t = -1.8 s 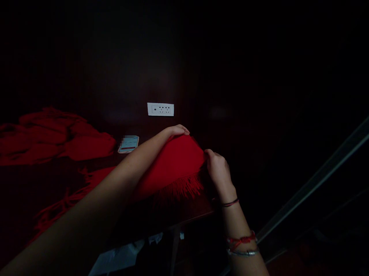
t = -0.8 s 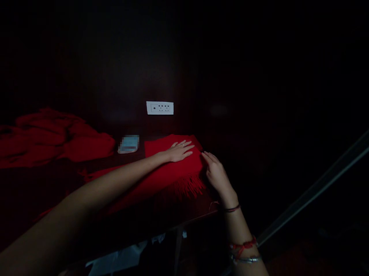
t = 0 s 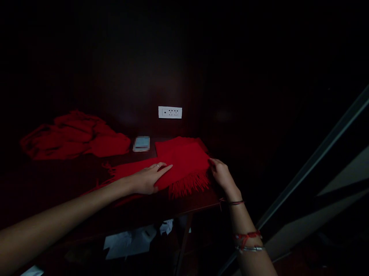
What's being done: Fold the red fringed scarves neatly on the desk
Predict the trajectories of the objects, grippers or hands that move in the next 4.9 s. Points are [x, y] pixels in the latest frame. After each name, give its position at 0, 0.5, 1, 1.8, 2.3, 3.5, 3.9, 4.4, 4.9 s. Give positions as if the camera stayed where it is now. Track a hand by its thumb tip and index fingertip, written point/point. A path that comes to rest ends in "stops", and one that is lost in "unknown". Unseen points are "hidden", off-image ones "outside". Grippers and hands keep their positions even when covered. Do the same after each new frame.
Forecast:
red fringed scarf: [164, 169] [158, 163] [156, 169] [155, 169] [155, 169] [151, 173] [151, 169] [152, 165] [153, 166]
left hand: [156, 188]/[171, 166] [139, 168]/[154, 165] [132, 184]/[151, 180] [179, 164]/[178, 154] unknown
right hand: [213, 166]/[207, 159] [209, 165]/[205, 161] [210, 163]/[207, 160] [189, 155]/[192, 150] [183, 153]/[186, 146] [148, 186]/[146, 175] [153, 176]/[150, 170] [151, 173]/[151, 170] [151, 170]/[150, 173]

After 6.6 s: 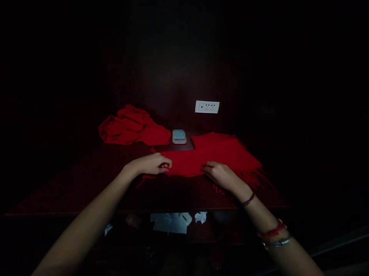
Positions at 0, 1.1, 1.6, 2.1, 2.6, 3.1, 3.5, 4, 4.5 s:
red fringed scarf: [193, 162] [197, 163] [198, 162] [197, 165] [199, 163] [200, 162] [203, 161] stops
left hand: [166, 170]/[167, 172] [181, 174]/[183, 174] [182, 174]/[177, 175] [174, 172]/[173, 172] [162, 158]/[165, 153] [171, 156]/[172, 150] [155, 151]/[151, 154] [161, 163]/[164, 152] [151, 169]/[159, 164]

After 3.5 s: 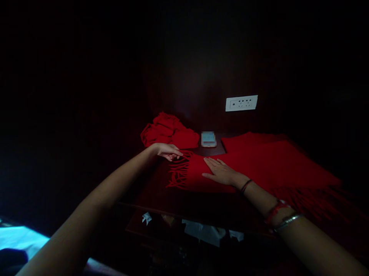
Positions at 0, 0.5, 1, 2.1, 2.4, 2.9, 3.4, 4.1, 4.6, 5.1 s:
left hand: [184, 155]/[180, 158] [190, 167]/[193, 156] [180, 173]/[188, 167] [185, 179]/[188, 180] [185, 186]/[187, 184] [186, 187]/[189, 183] [188, 190]/[190, 185] [182, 188]/[181, 189] [182, 177]/[188, 169] [181, 164]/[185, 164]

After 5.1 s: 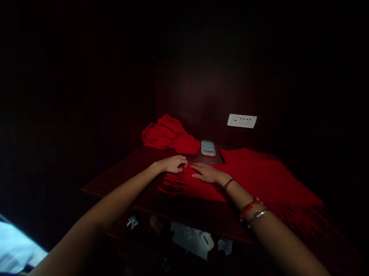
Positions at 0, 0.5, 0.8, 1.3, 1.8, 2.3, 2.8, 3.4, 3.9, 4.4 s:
left hand: [182, 168]/[185, 169] [179, 164]/[184, 164] [169, 159]/[171, 161] [171, 158]/[171, 161] [171, 158]/[171, 160] [174, 159]/[175, 161] [168, 157]/[169, 158] [162, 168]/[169, 167] [156, 176]/[162, 176] [167, 194]/[176, 195]

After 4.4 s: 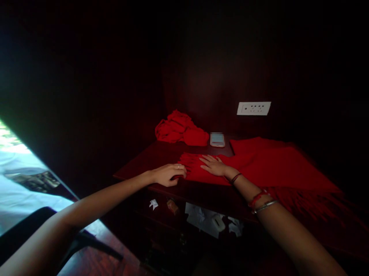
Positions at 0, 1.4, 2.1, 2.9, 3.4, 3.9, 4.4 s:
red fringed scarf: [238, 169] [238, 169] [238, 169] [238, 169] [232, 167] [232, 167] [236, 158]
left hand: [177, 180]/[185, 181] [229, 168]/[227, 159] [222, 165]/[216, 155] [206, 157]/[203, 151] [205, 159]/[204, 154] [223, 157]/[223, 156] [235, 147]/[237, 145]

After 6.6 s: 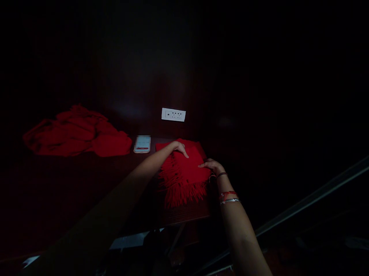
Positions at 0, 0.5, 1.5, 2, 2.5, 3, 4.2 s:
red fringed scarf: [187, 167] [190, 165] [104, 171] [112, 179] [114, 182] [100, 181] [113, 178]
left hand: [188, 158]/[186, 155] [192, 154]/[195, 149] [87, 153]/[98, 146] [97, 173]/[116, 159] [75, 180]/[93, 176] [46, 174]/[64, 174] outside/[15, 174]
right hand: [197, 167]/[199, 164] [201, 166]/[200, 161] [101, 170]/[105, 164] [121, 165]/[113, 167] [147, 184]/[148, 175] [150, 165]/[151, 163] [170, 155]/[173, 157]

